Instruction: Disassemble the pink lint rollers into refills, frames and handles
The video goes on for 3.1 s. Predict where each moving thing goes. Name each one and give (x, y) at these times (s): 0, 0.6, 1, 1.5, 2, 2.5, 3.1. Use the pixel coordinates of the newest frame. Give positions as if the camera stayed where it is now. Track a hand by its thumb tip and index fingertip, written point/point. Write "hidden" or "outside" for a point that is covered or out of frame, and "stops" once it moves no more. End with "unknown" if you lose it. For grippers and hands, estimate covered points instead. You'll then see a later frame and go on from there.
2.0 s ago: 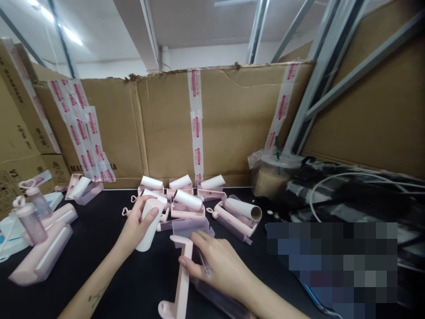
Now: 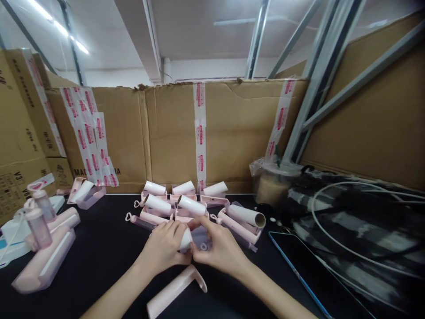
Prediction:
white lint refill roll: (181, 237) (182, 235) (168, 215) (183, 223) (193, 227) (193, 236) (129, 217)
pink roller frame: (175, 289) (175, 289) (175, 289) (175, 289) (175, 289) (178, 289) (95, 247)
translucent roller handle: (203, 243) (209, 236) (212, 235) (215, 232) (230, 217) (210, 240) hidden
translucent purple roller cover: (199, 236) (199, 236) (199, 236) (199, 236) (199, 236) (200, 246) (130, 230)
pink round end cap: (190, 239) (196, 231) (191, 238) (193, 243) hidden hidden hidden
left hand: (185, 246)/(186, 234) (185, 240)/(187, 221) (160, 204)/(161, 195) (173, 217)/(171, 212) (192, 232)/(185, 219) (172, 293)/(173, 286) (89, 250)/(95, 248)
right hand: (198, 245)/(190, 229) (204, 238)/(194, 221) (198, 227)/(193, 214) (209, 233)/(206, 221) (217, 212)/(215, 213) (206, 244)/(198, 227) (136, 225)/(140, 208)

